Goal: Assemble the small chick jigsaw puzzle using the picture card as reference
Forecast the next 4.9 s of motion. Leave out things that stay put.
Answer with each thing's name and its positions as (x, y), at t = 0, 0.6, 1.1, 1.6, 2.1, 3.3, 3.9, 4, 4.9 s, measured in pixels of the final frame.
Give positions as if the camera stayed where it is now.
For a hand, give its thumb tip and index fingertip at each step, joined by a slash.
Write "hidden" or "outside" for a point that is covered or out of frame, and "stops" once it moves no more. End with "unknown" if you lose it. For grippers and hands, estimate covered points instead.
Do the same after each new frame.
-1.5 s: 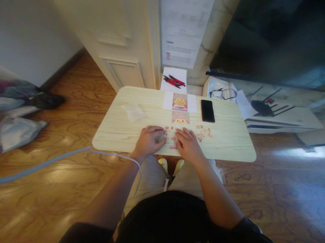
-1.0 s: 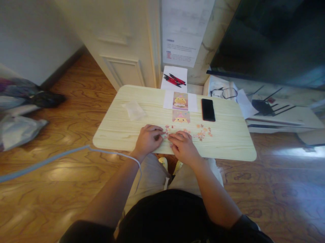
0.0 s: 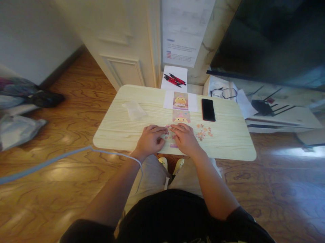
dark pink jigsaw piece: (173, 126) (173, 126) (173, 126) (173, 126) (174, 128) (177, 128) stops
right hand: (176, 136)/(168, 130) (176, 131)/(166, 126) (179, 133)/(171, 130) (188, 135)/(181, 131) (180, 133)/(173, 130) (177, 130)/(178, 129) (181, 129)/(180, 129) (181, 130)/(180, 130) (188, 132)/(184, 132)

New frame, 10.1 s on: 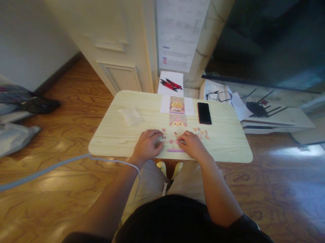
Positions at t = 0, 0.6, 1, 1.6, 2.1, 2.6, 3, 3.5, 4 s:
dark pink jigsaw piece: (175, 133) (175, 133) (175, 133) (175, 133) (179, 134) (189, 129) (187, 127) stops
left hand: (161, 143)/(164, 136) (161, 143)/(164, 136) (161, 143)/(164, 136) (162, 143)/(164, 136) (162, 143)/(165, 137) (163, 141)/(166, 134) (165, 134)/(167, 128) (164, 134)/(166, 126) (160, 135)/(162, 123)
right hand: (179, 142)/(178, 141) (182, 143)/(180, 141) (178, 142)/(178, 141) (177, 135)/(175, 132) (182, 134)/(180, 135) (191, 131)/(189, 131) (189, 129)/(187, 129) (188, 131)/(186, 129) (187, 131)/(187, 131)

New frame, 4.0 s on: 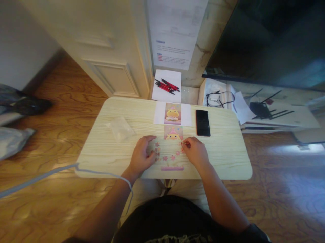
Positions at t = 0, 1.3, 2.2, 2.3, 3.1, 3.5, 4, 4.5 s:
pink jigsaw piece: (157, 151) (156, 153) (181, 144) (181, 143) (182, 139) stops
left hand: (153, 151)/(156, 138) (148, 150)/(153, 144) (150, 150)/(154, 144) (150, 150)/(154, 144) (154, 151)/(158, 145) (174, 148)/(179, 138) (176, 147)/(181, 138) (174, 145)/(180, 136)
right hand: (184, 145)/(184, 145) (160, 155)/(160, 154) (184, 143)/(184, 142) (183, 143)/(183, 142) (185, 139)/(182, 139) (183, 139)/(184, 139) (182, 138)/(184, 140) (185, 142)/(183, 140)

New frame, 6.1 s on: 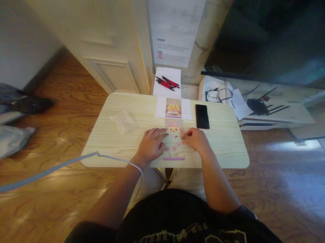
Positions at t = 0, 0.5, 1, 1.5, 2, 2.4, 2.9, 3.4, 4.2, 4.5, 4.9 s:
dark pink jigsaw piece: (176, 136) (176, 136) (176, 136) (175, 137) (186, 132) (181, 132) (180, 131) (175, 134) hidden hidden hidden
left hand: (163, 143)/(169, 136) (158, 145)/(160, 138) (158, 145)/(160, 137) (158, 145)/(160, 137) (161, 146)/(162, 137) (175, 142)/(177, 131) (175, 142)/(176, 130) (156, 142)/(157, 134) (158, 143)/(160, 141) (158, 143)/(160, 140) (156, 141)/(159, 139)
right hand: (183, 135)/(186, 138) (177, 138)/(174, 137) (184, 141)/(181, 139) (175, 138)/(174, 137) (188, 133)/(186, 133) (183, 133)/(184, 132) (183, 132)/(181, 132) (177, 135)/(176, 136) (163, 143)/(161, 141) stops

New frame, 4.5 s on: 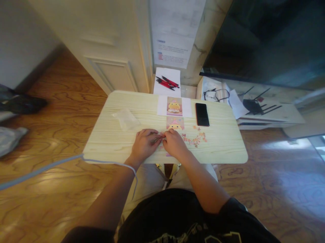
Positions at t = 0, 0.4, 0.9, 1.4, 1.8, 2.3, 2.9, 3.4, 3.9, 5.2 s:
pale pink jigsaw piece: (162, 135) (161, 135) (163, 136) (180, 129) (182, 128) (182, 128) (182, 129) (183, 130) hidden hidden
left hand: (160, 139)/(162, 138) (158, 138)/(161, 136) (159, 140)/(162, 137) (165, 138)/(167, 133) (178, 137)/(182, 129) (178, 137)/(181, 130) (178, 138)/(181, 131) (177, 137)/(181, 130) (155, 137)/(157, 130) (157, 144)/(163, 139)
right hand: (165, 139)/(163, 138) (165, 139)/(162, 137) (167, 141)/(164, 140) (180, 133)/(179, 132) (185, 129)/(183, 129) (184, 129)/(183, 129) (184, 128)/(184, 129) (186, 132)/(184, 132) (184, 132)/(182, 132) (167, 143)/(161, 141)

